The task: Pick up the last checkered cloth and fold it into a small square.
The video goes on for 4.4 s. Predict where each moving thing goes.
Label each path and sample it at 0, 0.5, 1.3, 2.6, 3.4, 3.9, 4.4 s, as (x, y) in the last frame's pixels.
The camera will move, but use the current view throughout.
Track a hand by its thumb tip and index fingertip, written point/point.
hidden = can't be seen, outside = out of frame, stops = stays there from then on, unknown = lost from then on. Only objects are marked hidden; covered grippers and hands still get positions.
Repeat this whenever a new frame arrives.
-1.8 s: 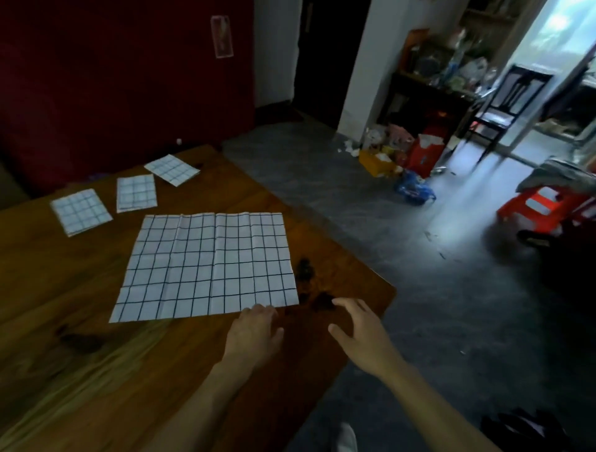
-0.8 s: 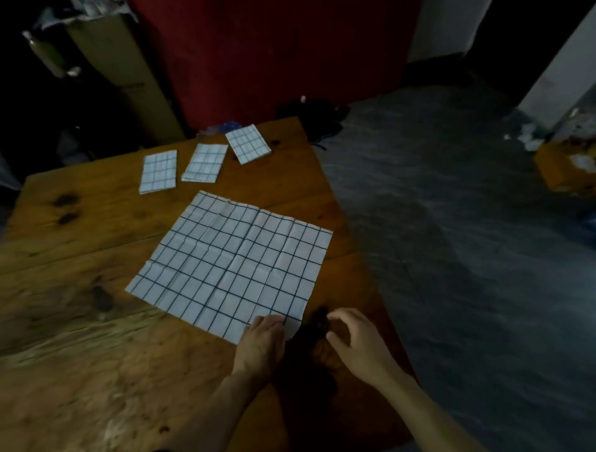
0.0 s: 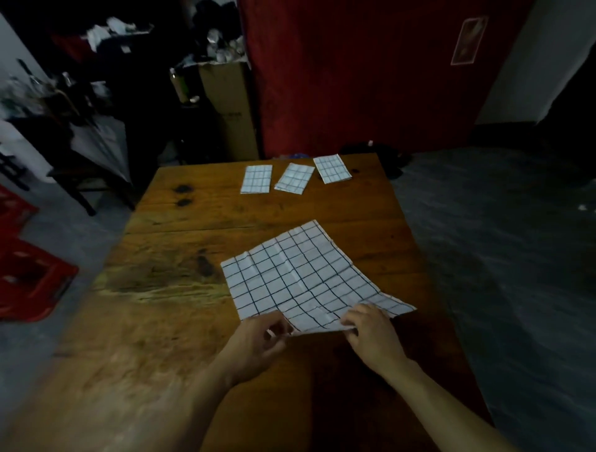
white checkered cloth: (300, 282) (284, 330) (283, 364) (279, 349) stops
left hand: (287, 337)/(290, 338) (232, 414)/(233, 409) outside (229, 298)/(228, 291) (266, 383)/(276, 349) (219, 399)/(228, 367) (207, 398)/(225, 378)
right hand: (341, 329)/(336, 321) (307, 411)/(304, 407) outside (326, 305)/(326, 290) (275, 387)/(276, 343) (312, 398)/(316, 358) (323, 397)/(321, 370)

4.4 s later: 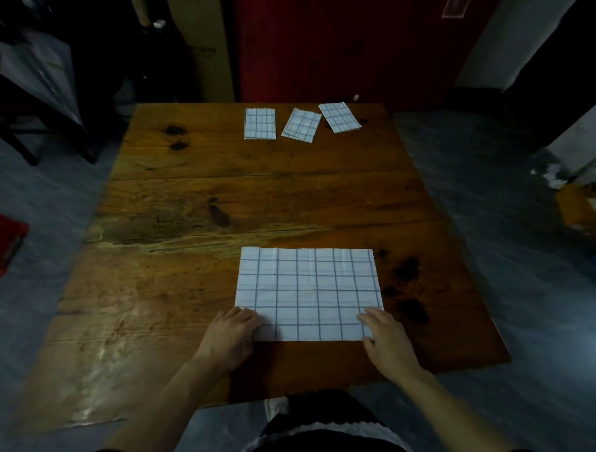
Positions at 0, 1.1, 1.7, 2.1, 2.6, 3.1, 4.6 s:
white checkered cloth: (307, 294) (345, 310) (249, 298) (233, 256) (179, 197) (226, 275) (253, 291)
left hand: (251, 343)/(266, 322) (286, 350)/(278, 330) (190, 308)/(185, 305) (156, 233)/(151, 236) (135, 187)/(128, 187) (189, 317)/(192, 315) (246, 320)/(254, 283)
right hand: (364, 333)/(359, 309) (313, 329)/(309, 326) (266, 269)/(262, 270) (248, 218)/(248, 220) (243, 175)/(244, 172) (289, 299)/(279, 287) (255, 313)/(256, 277)

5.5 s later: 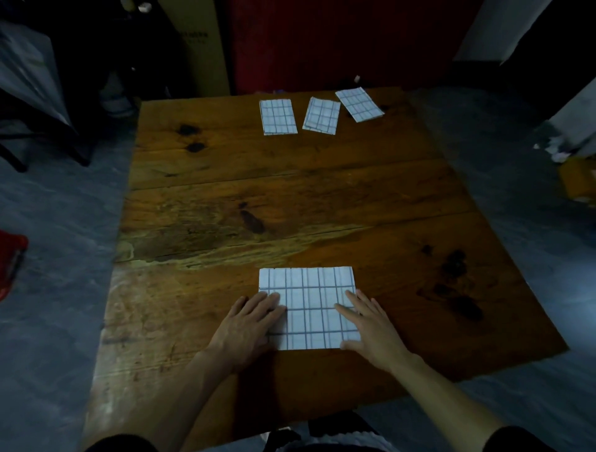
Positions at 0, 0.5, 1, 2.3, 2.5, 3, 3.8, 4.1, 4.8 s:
white checkered cloth: (308, 307) (309, 307) (309, 307) (302, 316) (302, 333) (300, 308) (298, 322) stops
left hand: (276, 342)/(284, 301) (268, 337)/(277, 317) (270, 332)/(274, 315) (272, 306)/(271, 295) (270, 299)/(274, 286) (270, 278)/(268, 279) (279, 331)/(284, 309) (295, 328)/(301, 289) (278, 330)/(278, 290)
right hand: (338, 342)/(336, 299) (355, 337)/(348, 300) (339, 340)/(341, 308) (329, 300)/(330, 290) (327, 297)/(327, 285) (334, 279)/(333, 275) (320, 326)/(316, 306) (306, 335)/(306, 290) (318, 340)/(321, 295)

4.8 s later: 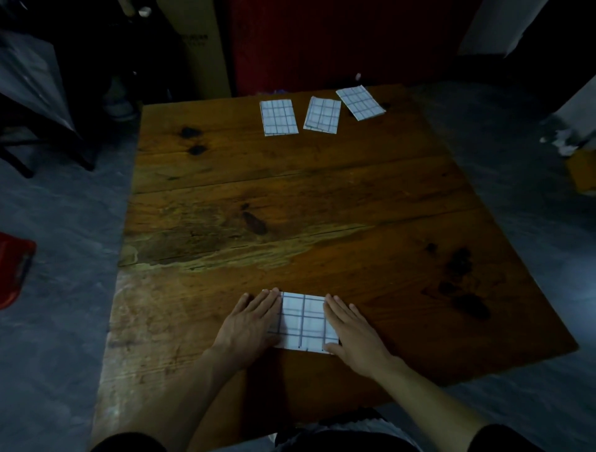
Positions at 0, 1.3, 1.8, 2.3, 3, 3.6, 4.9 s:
white checkered cloth: (304, 322) (309, 321) (301, 323) (306, 302) (390, 306) outside outside
left hand: (282, 332)/(281, 291) (294, 322)/(288, 289) (275, 308)/(280, 289) (276, 280)/(276, 277) (350, 274)/(351, 269) outside outside
right hand: (322, 341)/(324, 296) (335, 334)/(334, 335) (326, 309)/(328, 289) (331, 284)/(329, 283) (436, 311)/(439, 313) outside outside

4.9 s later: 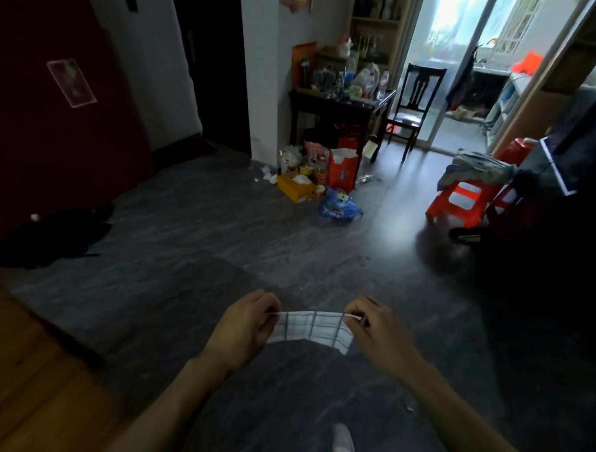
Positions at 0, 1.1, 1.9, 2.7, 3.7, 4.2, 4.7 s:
white checkered cloth: (311, 328) (187, 173) (82, 126) outside outside outside outside
left hand: (275, 319)/(276, 318) (165, 177)/(163, 178) (62, 131)/(62, 134) outside outside outside outside
right hand: (347, 319)/(350, 323) (197, 166)/(201, 169) (91, 124)/(91, 123) outside outside outside outside

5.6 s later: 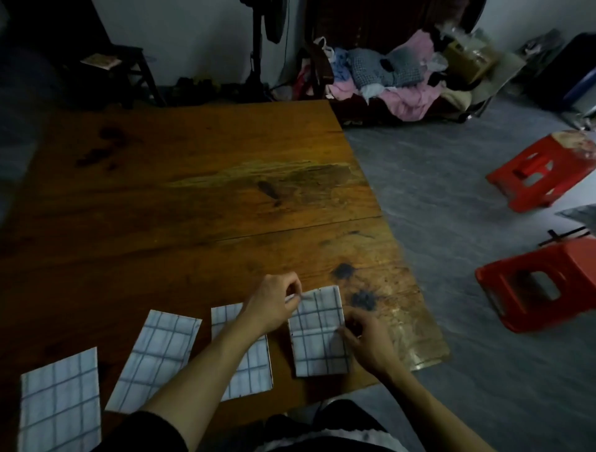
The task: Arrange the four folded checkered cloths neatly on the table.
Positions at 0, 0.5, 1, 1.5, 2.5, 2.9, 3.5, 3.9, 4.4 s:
white checkered cloth: (318, 331) (316, 318) (318, 319) (321, 332) (316, 332) stops
folded white checkered cloth: (246, 359) (246, 359) (246, 359) (246, 359) (238, 351) (240, 347) (238, 346) (235, 348) (230, 349)
left hand: (302, 297)/(303, 295) (288, 307)/(286, 290) (294, 343)/(298, 310) (309, 367)/(303, 329) (219, 374)/(219, 335) (226, 381)/(227, 345) (224, 382)/(224, 347) (206, 373)/(204, 339) (166, 365)/(164, 333)
right hand: (339, 328)/(336, 327) (331, 325)/(332, 302) (330, 332)/(327, 307) (337, 345)/(330, 320) (254, 374)/(259, 342) (259, 369)/(260, 339) (251, 369)/(256, 337) (238, 364)/(247, 330) (213, 358)/(219, 322)

